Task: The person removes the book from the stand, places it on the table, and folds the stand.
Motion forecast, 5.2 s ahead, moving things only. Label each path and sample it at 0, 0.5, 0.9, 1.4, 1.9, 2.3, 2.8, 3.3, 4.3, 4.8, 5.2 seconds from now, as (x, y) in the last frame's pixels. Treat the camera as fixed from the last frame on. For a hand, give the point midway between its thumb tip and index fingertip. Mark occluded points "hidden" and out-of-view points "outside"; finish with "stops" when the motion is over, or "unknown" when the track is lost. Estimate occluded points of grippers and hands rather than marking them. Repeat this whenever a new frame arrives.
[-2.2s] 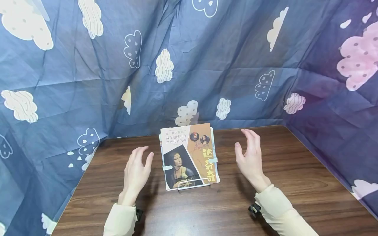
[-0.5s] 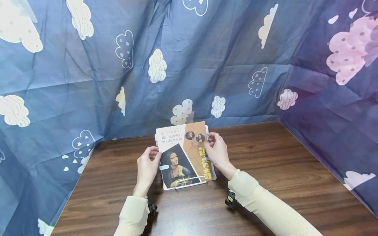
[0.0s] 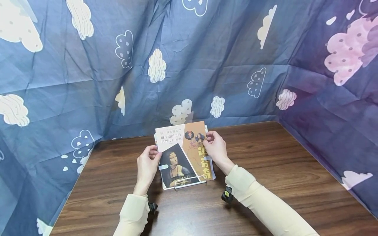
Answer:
art book with portrait cover: (184, 154) (183, 154) (183, 151) (181, 143) (178, 129) (180, 119) (193, 110) (210, 104) (244, 111) (253, 128) (257, 144)
left hand: (165, 150) (165, 149) (164, 147) (161, 139) (158, 126) (159, 117) (170, 111) (186, 108) (223, 115) (234, 128) (240, 139)
right hand: (211, 137) (211, 137) (210, 136) (208, 126) (208, 113) (213, 101) (225, 90) (242, 80) (271, 85) (275, 103) (277, 121)

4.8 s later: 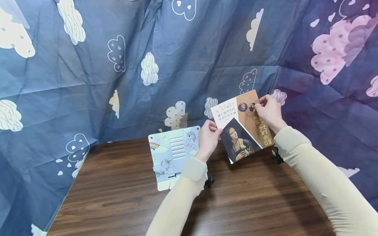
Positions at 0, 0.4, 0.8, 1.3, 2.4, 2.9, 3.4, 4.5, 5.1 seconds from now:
art book with portrait cover: (243, 127) (248, 142) (252, 153) (255, 161) (256, 166) stops
left hand: (226, 127) (232, 139) (234, 147) (235, 154) (241, 157) (242, 158) (244, 158) (194, 134) (162, 132)
right hand: (265, 103) (268, 120) (269, 131) (273, 143) (275, 147) (274, 144) (255, 134) (207, 128) (203, 126)

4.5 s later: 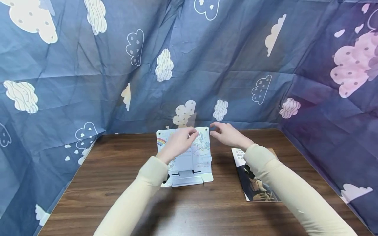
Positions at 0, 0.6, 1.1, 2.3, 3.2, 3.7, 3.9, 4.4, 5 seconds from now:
light blue unicorn folding book stand: (185, 157) (185, 157) (185, 156) (183, 157) (186, 160) (189, 161) (190, 161) (192, 161) (193, 162)
left hand: (204, 134) (171, 129) (165, 132) (161, 143) (169, 156) (179, 163) (182, 165) (190, 167) (195, 168)
right hand: (216, 129) (212, 127) (212, 128) (201, 124) (192, 121) (187, 122) (186, 122) (183, 125) (182, 127)

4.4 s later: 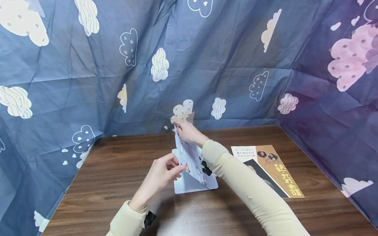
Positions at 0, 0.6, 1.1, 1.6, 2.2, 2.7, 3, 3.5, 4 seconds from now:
light blue unicorn folding book stand: (191, 161) (192, 162) (191, 163) (191, 163) (190, 163) (190, 164) (191, 164) (195, 164) (200, 161)
left hand: (188, 168) (194, 169) (194, 169) (188, 171) (174, 161) (184, 167) stops
right hand: (180, 124) (179, 127) (180, 134) (184, 148) (187, 160) (188, 161) (190, 162) (199, 156) (214, 151)

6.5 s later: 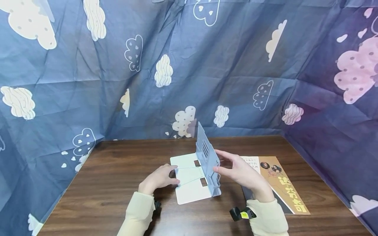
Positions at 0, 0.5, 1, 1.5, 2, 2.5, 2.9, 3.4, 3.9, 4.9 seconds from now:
light blue unicorn folding book stand: (201, 168) (199, 169) (196, 171) (190, 169) (190, 168) (188, 169) (187, 170) (188, 172) (188, 173) (187, 176)
left hand: (184, 174) (192, 159) (192, 149) (184, 148) (179, 153) (175, 157) (173, 159) (170, 162) (167, 166) (165, 172)
right hand: (218, 159) (208, 162) (200, 166) (190, 173) (185, 178) (183, 180) (192, 174) (206, 166) (220, 165) (222, 170)

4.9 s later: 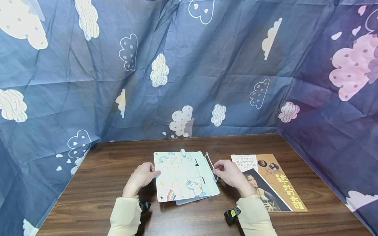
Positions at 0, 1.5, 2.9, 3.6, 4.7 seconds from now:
left hand: (162, 173) (164, 173) (169, 178) stops
right hand: (220, 169) (219, 170) (219, 164) (217, 166) (211, 168)

